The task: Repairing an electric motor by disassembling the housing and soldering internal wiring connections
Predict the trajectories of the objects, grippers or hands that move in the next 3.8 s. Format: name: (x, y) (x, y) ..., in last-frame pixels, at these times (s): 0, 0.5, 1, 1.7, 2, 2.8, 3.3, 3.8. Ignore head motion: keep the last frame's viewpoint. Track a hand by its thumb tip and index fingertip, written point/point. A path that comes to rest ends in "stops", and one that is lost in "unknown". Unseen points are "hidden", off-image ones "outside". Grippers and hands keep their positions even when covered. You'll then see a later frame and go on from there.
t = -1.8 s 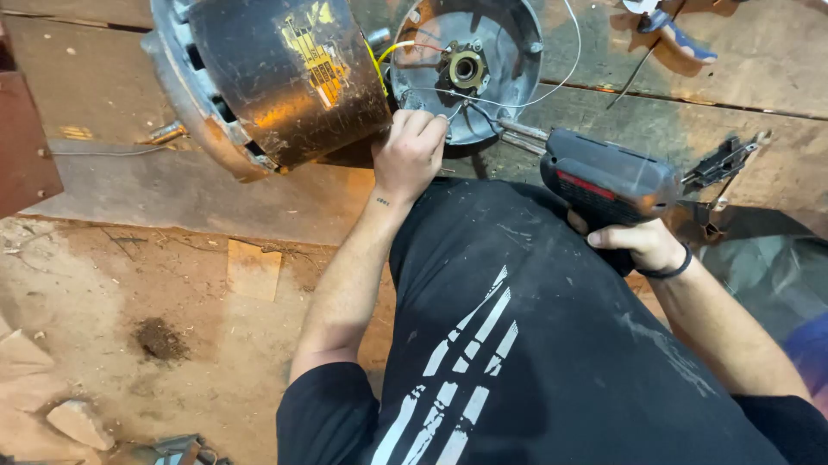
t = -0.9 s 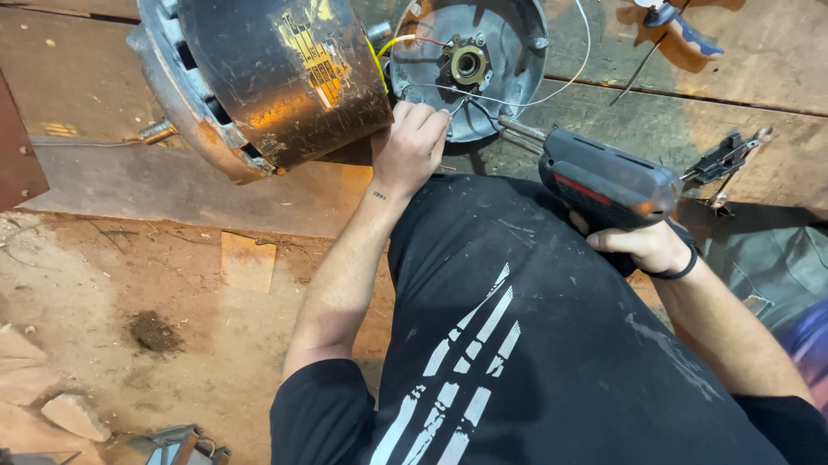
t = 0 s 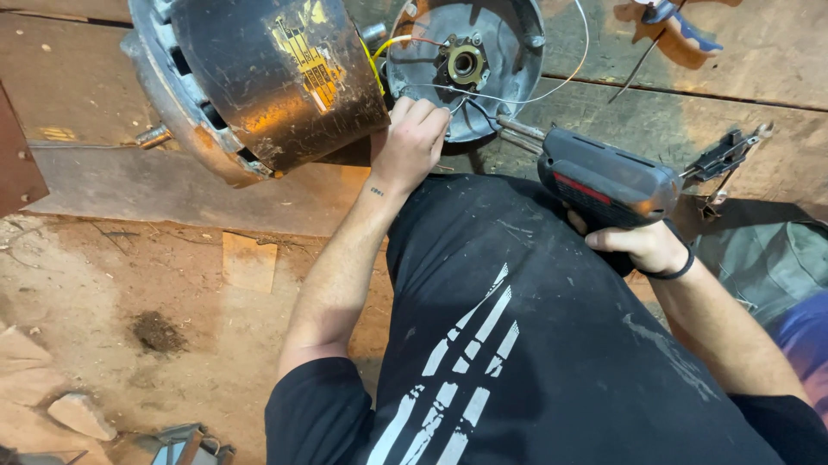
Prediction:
right hand: (591, 242)/(577, 217) (592, 241)/(576, 208) (591, 241)/(575, 213) (597, 245)/(579, 205) (597, 246)/(581, 209) (591, 243)/(575, 211) (588, 242)/(574, 212) (592, 241)/(577, 189)

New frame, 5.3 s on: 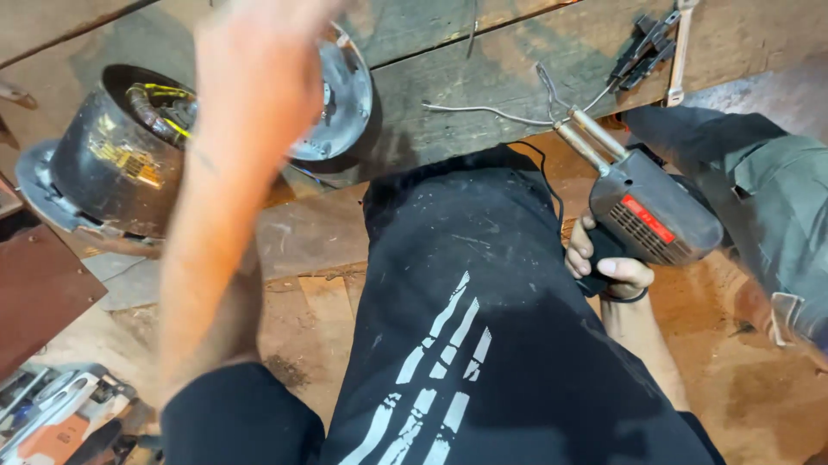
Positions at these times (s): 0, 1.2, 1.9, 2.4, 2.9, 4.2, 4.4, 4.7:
black soldering gun: (647, 207) (679, 159) (511, 113) (506, 107) stops
blue-handled cutting pliers: outside outside outside outside outside (466, 205) stops
short white insulated wire: (486, 111) (456, 152) (345, 194) (351, 222) (358, 239) (327, 248) (327, 246) (323, 242)
right hand: (603, 273)/(589, 223) (652, 234)/(625, 188) (530, 163)/(550, 81) (517, 55)/outside outside (443, 212)/(440, 170) (439, 204)/(437, 170) (438, 200)/(432, 171)

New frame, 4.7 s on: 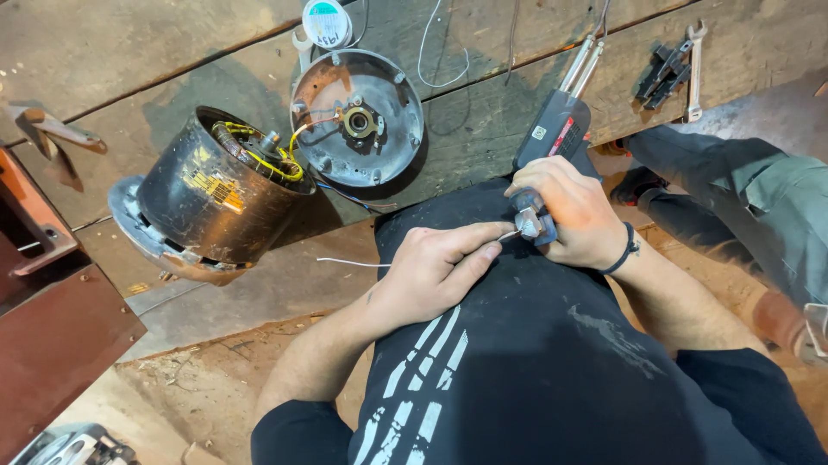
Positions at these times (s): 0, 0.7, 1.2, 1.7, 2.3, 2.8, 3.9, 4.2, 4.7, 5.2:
black soldering gun: (556, 129) (556, 129) (556, 129) (556, 129) (559, 132) (673, 180) (500, 152) (501, 148) (503, 148) (506, 154)
blue-handled cutting pliers: (533, 218) (534, 218) (526, 190) (471, 47) (476, 40) stops
short white insulated wire: (427, 257) (422, 258) (401, 263) (338, 247) (359, 163) (362, 157) stops
left hand: (496, 245)/(512, 226) (490, 247)/(508, 229) (466, 238)/(487, 219) (374, 199)/(375, 210) (358, 177)/(357, 178) (361, 170)/(362, 161) (365, 166)/(365, 163) stops
right hand: (519, 215)/(509, 190) (517, 220)/(508, 192) (502, 202)/(505, 175) (487, 72)/(490, 34) (553, 171)/(585, 127) (646, 202)/(627, 176) (498, 210)/(492, 205) (498, 206)/(490, 201) (499, 207)/(492, 197) (503, 213)/(493, 195)

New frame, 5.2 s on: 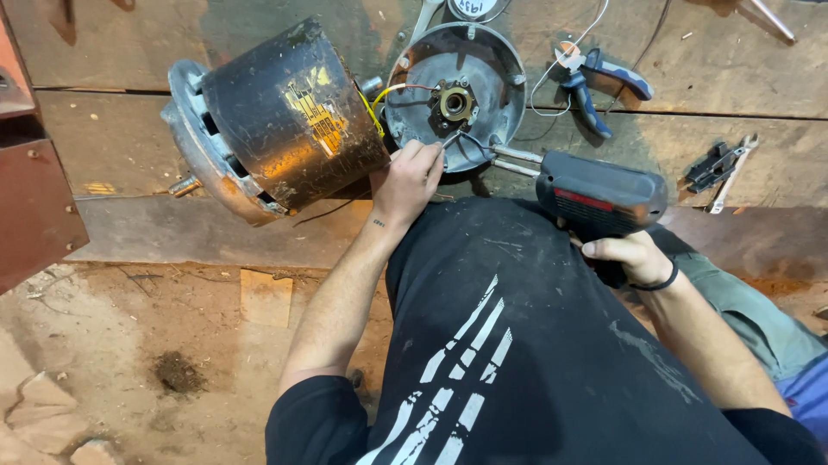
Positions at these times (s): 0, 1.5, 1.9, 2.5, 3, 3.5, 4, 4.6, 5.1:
black soldering gun: (598, 194) (575, 206) (573, 207) (569, 209) (571, 209) (590, 215) stops
right hand: (580, 247)/(573, 227) (558, 266)/(555, 220) (560, 264)/(554, 218) (563, 260)/(559, 219) (569, 257)/(565, 217) (560, 262)/(559, 217) (567, 264)/(571, 215) (567, 262)/(568, 223) (565, 260)/(565, 219)

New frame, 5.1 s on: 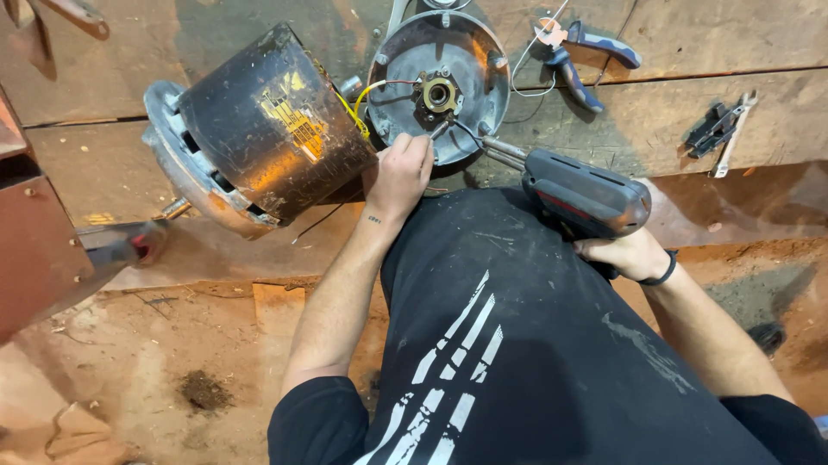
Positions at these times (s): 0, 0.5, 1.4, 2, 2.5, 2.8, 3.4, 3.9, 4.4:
black soldering gun: (583, 192) (559, 195) (573, 187) (575, 189) (573, 195) (571, 192) (567, 191) (563, 193) (561, 195)
right hand: (566, 243)/(562, 201) (563, 242)/(561, 218) (570, 241)/(558, 190) (568, 242)/(559, 213) (571, 247)/(555, 203) (570, 243)/(551, 192) (569, 242)/(548, 200) (567, 241)/(548, 201) (565, 240)/(546, 184)

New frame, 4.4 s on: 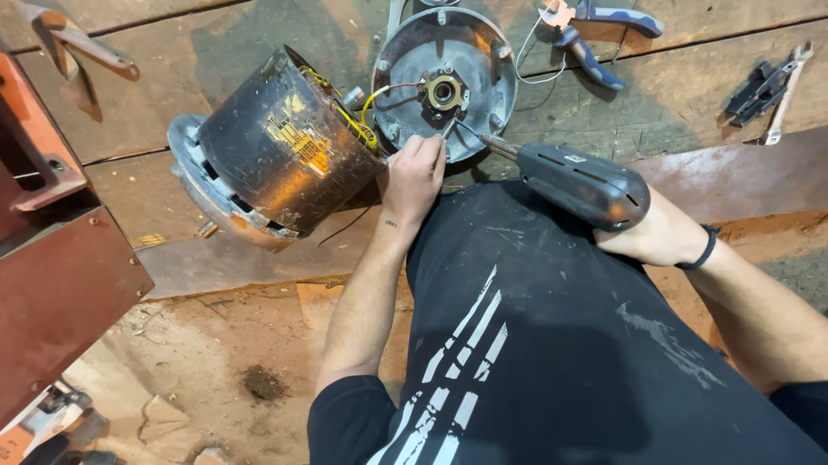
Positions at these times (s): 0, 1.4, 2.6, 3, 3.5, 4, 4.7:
black soldering gun: (580, 183) (578, 183) (596, 187) (615, 193) (616, 186) (609, 184) (609, 182)
right hand: (587, 231)/(563, 173) (587, 233)/(559, 176) (614, 229)/(598, 190) (611, 239)/(598, 202) (607, 243)/(598, 209) (599, 248)/(593, 216) (548, 230)/(548, 198)

